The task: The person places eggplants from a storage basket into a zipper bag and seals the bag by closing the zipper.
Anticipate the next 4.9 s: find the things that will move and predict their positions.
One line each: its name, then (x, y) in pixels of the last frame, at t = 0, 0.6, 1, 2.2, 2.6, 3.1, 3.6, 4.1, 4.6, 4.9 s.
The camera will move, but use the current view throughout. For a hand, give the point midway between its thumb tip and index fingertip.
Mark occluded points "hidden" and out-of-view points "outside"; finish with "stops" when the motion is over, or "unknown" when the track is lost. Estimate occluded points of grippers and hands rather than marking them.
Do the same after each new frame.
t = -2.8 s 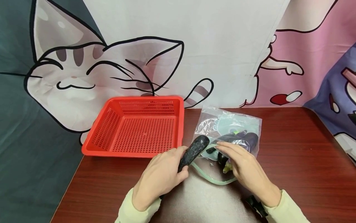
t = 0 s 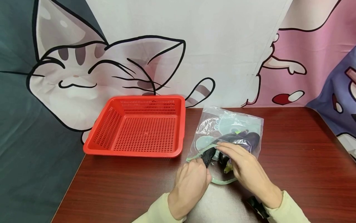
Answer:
dark slender eggplant: (205, 159) (203, 157) (202, 155) (207, 150) (209, 145) (211, 142) (213, 138) stops
left hand: (202, 170) (201, 166) (200, 164) (207, 158) (209, 156) (210, 154) (212, 155) (211, 151) stops
right hand: (225, 153) (225, 153) (225, 153) (225, 153) (225, 153) (224, 153) (224, 154) (224, 151) (221, 158) (232, 175)

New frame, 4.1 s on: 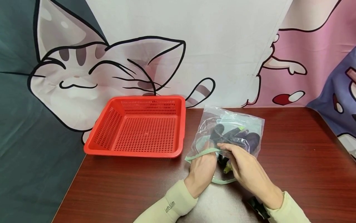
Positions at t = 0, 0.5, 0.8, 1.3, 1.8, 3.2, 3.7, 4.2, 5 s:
left hand: (212, 152) (211, 149) (211, 151) (210, 170) (219, 160) (258, 155) (256, 154) stops
right hand: (224, 151) (221, 158) (232, 175) (249, 172) (262, 159) (258, 156) (256, 156) (257, 157) (260, 156)

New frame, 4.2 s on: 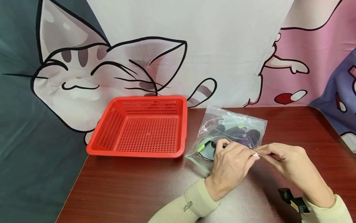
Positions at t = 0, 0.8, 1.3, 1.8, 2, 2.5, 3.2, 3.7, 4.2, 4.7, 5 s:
left hand: (257, 154) (256, 153) (256, 153) (255, 153) (255, 153) (254, 153) (252, 152) (251, 151) stops
right hand: (259, 157) (262, 156) (263, 154) (265, 154) (265, 153) (267, 153) (269, 151) (270, 151) (272, 150) stops

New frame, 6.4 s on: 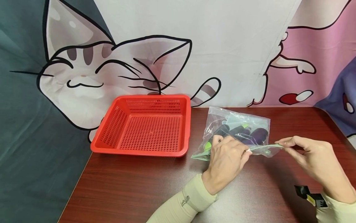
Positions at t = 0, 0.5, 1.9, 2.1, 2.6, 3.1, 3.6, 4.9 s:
left hand: (251, 151) (250, 151) (246, 149) (245, 149) (246, 149) (244, 150) (241, 149) (236, 149)
right hand: (281, 148) (283, 147) (285, 144) (289, 144) (291, 144) (290, 142) (294, 144) (294, 144)

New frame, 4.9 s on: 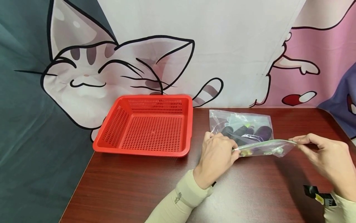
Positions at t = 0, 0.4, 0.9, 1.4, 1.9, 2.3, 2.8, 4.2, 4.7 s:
left hand: (238, 150) (235, 150) (232, 152) (229, 153) (226, 154) (222, 155) (219, 157) (210, 156) (210, 160)

